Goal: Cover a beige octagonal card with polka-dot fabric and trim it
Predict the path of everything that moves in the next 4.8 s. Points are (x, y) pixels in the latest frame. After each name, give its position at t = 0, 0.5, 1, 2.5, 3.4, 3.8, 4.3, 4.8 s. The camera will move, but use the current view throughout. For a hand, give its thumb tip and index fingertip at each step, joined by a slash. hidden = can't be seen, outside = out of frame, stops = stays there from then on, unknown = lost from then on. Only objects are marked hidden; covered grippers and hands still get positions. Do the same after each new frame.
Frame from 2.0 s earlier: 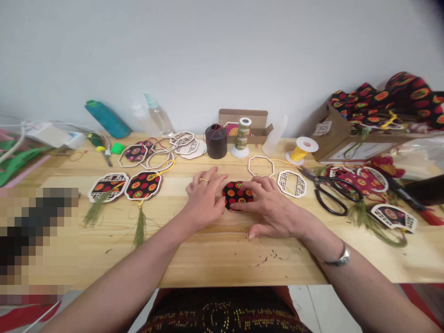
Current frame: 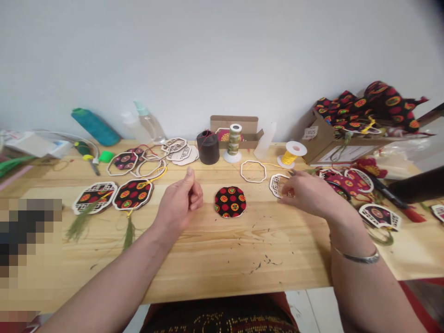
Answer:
octagonal wooden lattice frame: (282, 186) (287, 183) (249, 193) (233, 195) (231, 199) stops
left hand: (196, 166)/(196, 193) (201, 171)/(203, 185) (231, 196)/(238, 193) (228, 207)/(222, 181) (228, 211)/(222, 187) stops
right hand: (284, 196)/(285, 198) (293, 192)/(289, 196) (252, 207)/(256, 215) (243, 199)/(239, 182) (240, 212)/(239, 194) stops

